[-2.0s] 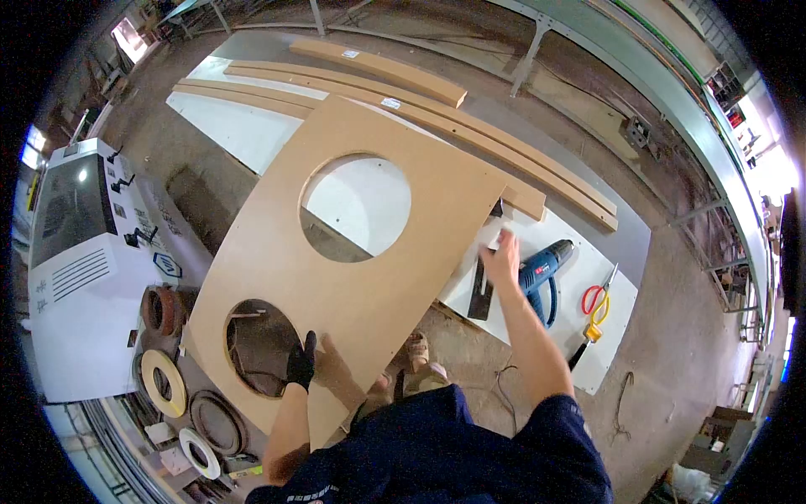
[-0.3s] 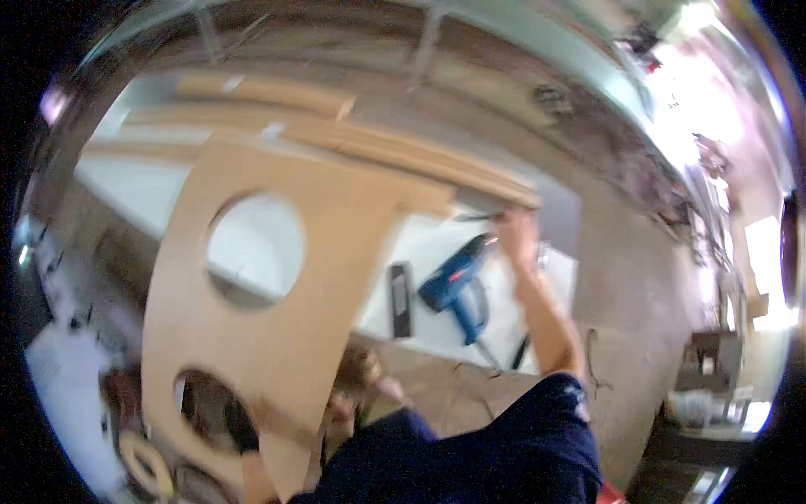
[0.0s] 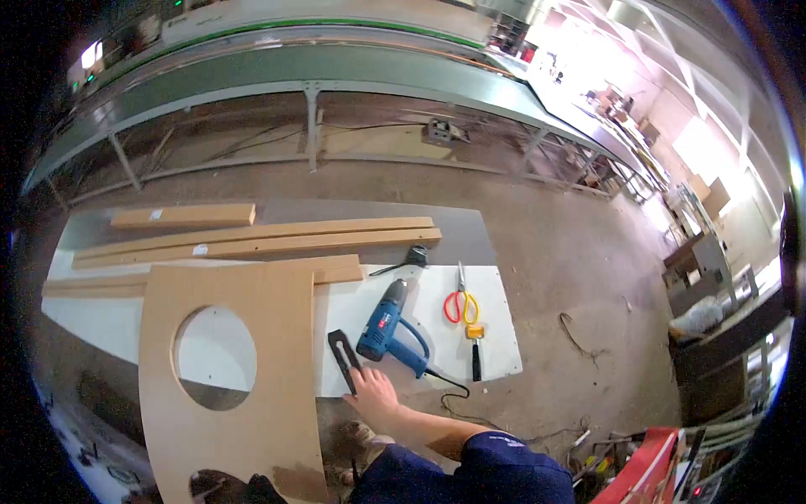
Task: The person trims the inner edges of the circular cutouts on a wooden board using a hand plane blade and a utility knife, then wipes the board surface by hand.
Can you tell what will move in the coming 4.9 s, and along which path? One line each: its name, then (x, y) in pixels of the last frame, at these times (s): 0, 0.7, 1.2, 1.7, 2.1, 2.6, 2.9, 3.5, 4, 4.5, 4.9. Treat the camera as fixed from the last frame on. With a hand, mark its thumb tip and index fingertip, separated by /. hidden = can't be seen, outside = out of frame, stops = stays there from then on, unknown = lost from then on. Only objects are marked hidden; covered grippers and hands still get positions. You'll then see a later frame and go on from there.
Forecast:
black slotted hand plane blade: (345, 362) (353, 371) (344, 378) (345, 360) (347, 376) outside outside outside outside (182, 498) outside
left hand: (269, 489)/(259, 477) (312, 472)/(301, 460) (303, 494)/(295, 486) outside/(288, 499) outside outside outside outside outside (195, 491)/(199, 487) (203, 503)/(207, 499)
right hand: (346, 393)/(353, 371) (405, 457)/(410, 445) (353, 401)/(359, 378) (349, 371)/(368, 355) (347, 382)/(349, 368) outside (249, 485)/(241, 474) (188, 489)/(180, 487) (146, 441)/(134, 428) (150, 449)/(142, 435) (150, 448)/(142, 437)

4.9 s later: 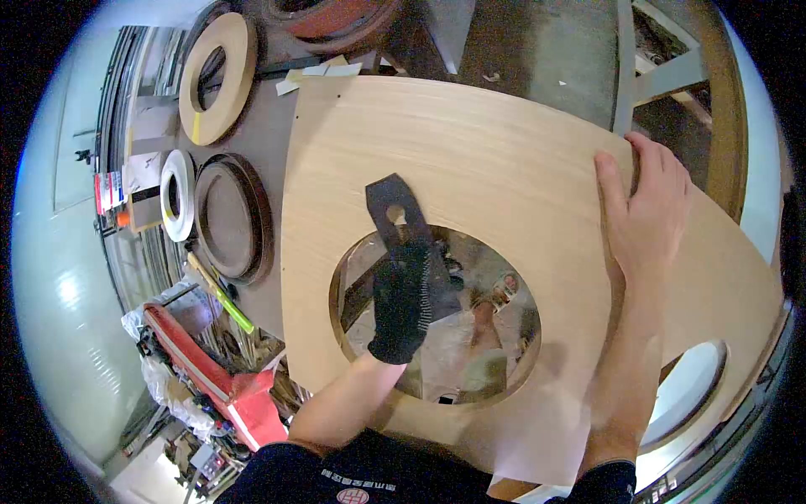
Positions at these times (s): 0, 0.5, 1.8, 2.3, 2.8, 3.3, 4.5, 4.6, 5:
black slotted hand plane blade: (411, 244) (413, 235) (439, 234) (481, 241) (513, 267) (525, 288) (517, 382) (509, 388) (508, 380)
left hand: (429, 248)/(437, 247) (421, 236)/(434, 237) (440, 207)/(459, 222) (489, 225)/(497, 238) (520, 274)/(525, 255) (552, 296)/(543, 301) (512, 407)/(513, 393) (504, 411)/(517, 397) (498, 406)/(491, 390)
right hand: (607, 157)/(635, 138) (602, 153)/(629, 133) (594, 154)/(628, 132) (594, 158)/(629, 136) (606, 154)/(632, 137) (615, 346)/(663, 310) (557, 419)/(601, 400) (557, 420)/(602, 402) (513, 444)/(558, 443)

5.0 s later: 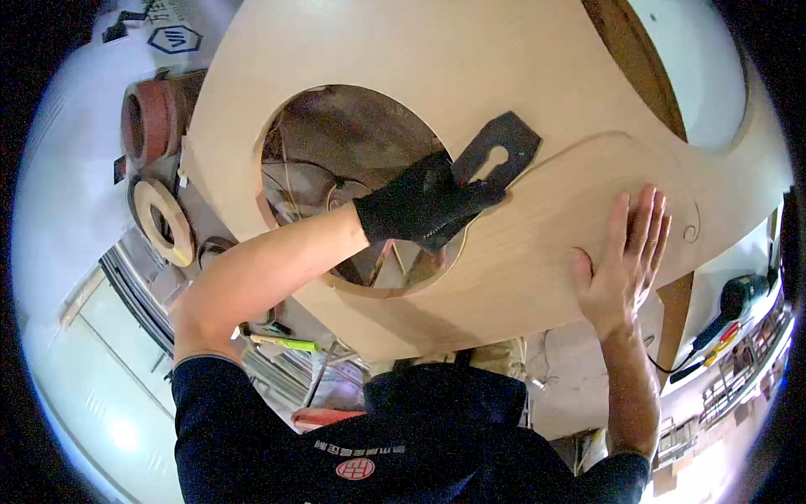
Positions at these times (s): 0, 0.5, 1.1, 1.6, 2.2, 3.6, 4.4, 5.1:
black slotted hand plane blade: (479, 176) (486, 237) (459, 282) (431, 288) (410, 298) (320, 299) (305, 268) (263, 157)
left hand: (495, 211)/(483, 206) (500, 269)/(449, 255) (444, 308)/(448, 291) (418, 317)/(398, 286) (394, 320)/(395, 286) (311, 281)/(310, 264) (306, 300)/(318, 300) (185, 150)/(164, 135)
right hand: (578, 244)/(626, 190) (599, 265)/(652, 243) (519, 321)/(528, 306) (464, 333)/(472, 319) (442, 341)/(442, 323) (435, 328)/(451, 314) (299, 280)/(303, 260) (248, 141)/(269, 147)

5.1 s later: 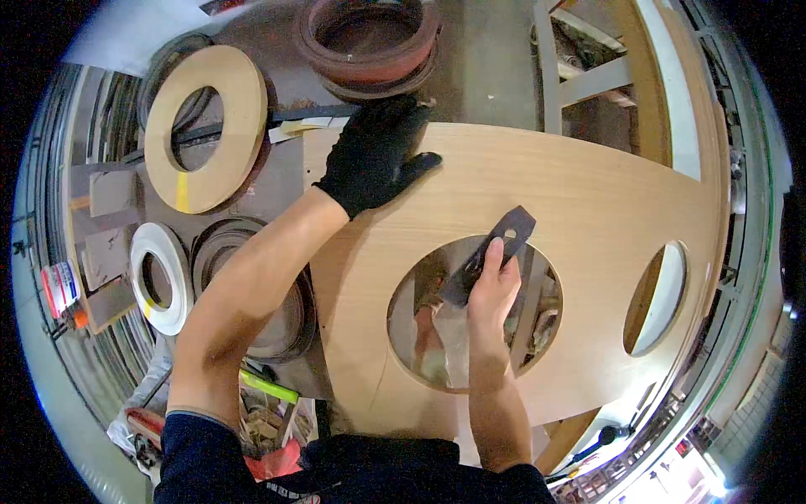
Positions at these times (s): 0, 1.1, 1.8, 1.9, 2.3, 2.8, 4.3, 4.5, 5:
black slotted hand plane blade: (487, 257) (480, 238) (473, 230) (470, 235) (466, 246) (444, 250) (414, 276) (397, 279) (387, 289)
left hand: (433, 158)/(427, 106) (437, 157)/(421, 123) (440, 154)/(423, 123) (438, 155)/(424, 121) (427, 157)/(420, 121) (429, 156)/(419, 123) (368, 216)/(363, 175) (370, 218)/(367, 175) (371, 215)/(359, 173)
right hand: (500, 241)/(486, 249) (488, 221)/(467, 238) (473, 213)/(456, 235) (470, 220)/(453, 245) (458, 229)/(446, 252) (441, 233)/(438, 238) (403, 272)/(414, 266) (385, 271)/(399, 255) (371, 288)/(399, 247)

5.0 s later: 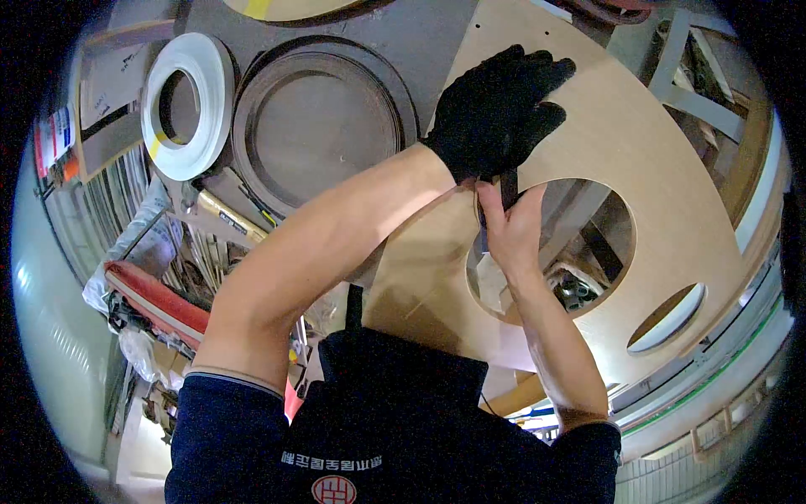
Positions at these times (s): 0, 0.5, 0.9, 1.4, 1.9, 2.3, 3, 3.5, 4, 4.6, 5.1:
black slotted hand plane blade: (501, 192) (486, 201) (443, 234) (459, 240) (538, 376) (462, 397) (548, 419) (587, 380) stops
dark-handled utility knife: (258, 204) (258, 204) (258, 204) (258, 204) (258, 204) hidden hidden hidden (273, 202) (386, 288) (567, 306)
left hand: (558, 116)/(565, 66) (547, 111)/(558, 67) (547, 109)/(557, 68) (530, 120)/(538, 80) (387, 283)/(385, 271) (513, 351)/(522, 346) (532, 426)/(537, 416) (459, 375)/(458, 356) (295, 211)/(265, 199) (408, 310)/(391, 289) (566, 318)/(576, 297)
right hand: (485, 183)/(530, 153) (466, 207)/(530, 164) (429, 244)/(516, 192) (475, 275)/(488, 277) (539, 398)/(531, 396) (465, 412)/(458, 408) (545, 435)/(543, 430) (594, 390)/(586, 380) (582, 397)/(590, 393) (601, 360)/(618, 353) (635, 300)/(654, 290)

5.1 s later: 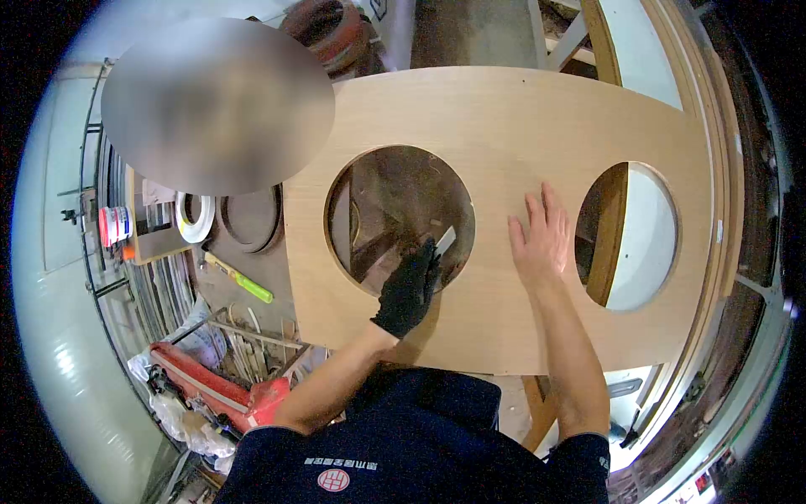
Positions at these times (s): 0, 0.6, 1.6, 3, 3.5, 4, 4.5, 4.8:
dark-handled utility knife: (429, 258) (414, 280) (440, 279) (358, 241) (366, 246) (383, 262) (432, 216) (419, 243)
left hand: (436, 270)/(433, 246) (431, 278)/(437, 261) (460, 270)/(464, 253) (351, 279)/(373, 287) (367, 289)/(389, 293) (402, 296)/(421, 291) (454, 258)/(470, 246) (450, 263)/(463, 246)
right hand: (516, 220)/(532, 197) (516, 218)/(532, 194) (518, 218)/(532, 194) (468, 322)/(498, 320) (470, 322)/(499, 321) (470, 323)/(500, 320) (471, 324)/(499, 320) (475, 336)/(503, 322)

